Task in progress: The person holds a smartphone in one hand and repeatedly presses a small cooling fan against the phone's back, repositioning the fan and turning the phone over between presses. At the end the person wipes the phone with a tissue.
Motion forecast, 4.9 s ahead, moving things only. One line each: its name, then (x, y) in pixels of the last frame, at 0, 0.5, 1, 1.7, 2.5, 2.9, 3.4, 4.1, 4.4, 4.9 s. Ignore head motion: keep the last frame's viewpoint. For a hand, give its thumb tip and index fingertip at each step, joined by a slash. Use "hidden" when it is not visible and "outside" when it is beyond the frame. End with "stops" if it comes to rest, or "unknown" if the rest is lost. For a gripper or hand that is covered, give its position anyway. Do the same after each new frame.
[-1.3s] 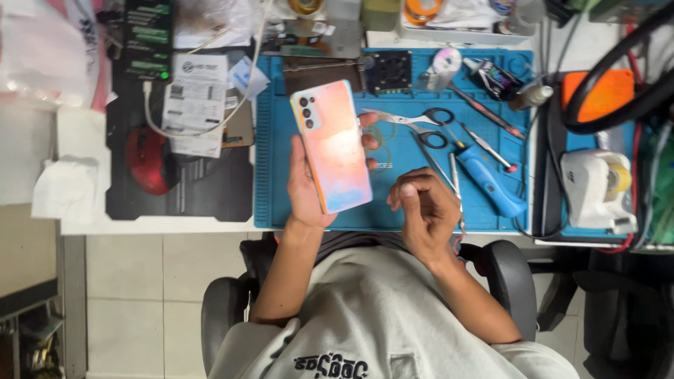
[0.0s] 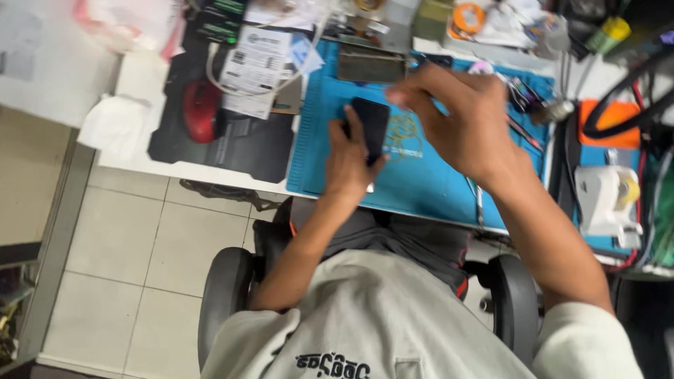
white tissue sheet: hidden hidden hidden (422, 92) (424, 121) (425, 132) (394, 117) (428, 103) (475, 127) (445, 106)
left hand: (386, 157)/(345, 107) (400, 146)/(385, 118) (350, 101)/(353, 97) (372, 94)/(394, 77) (379, 68)/(395, 27) (404, 96)/(418, 77) (381, 104)/(393, 80) (400, 120)/(412, 66) (452, 129)/(461, 109) (431, 89)/(422, 83)

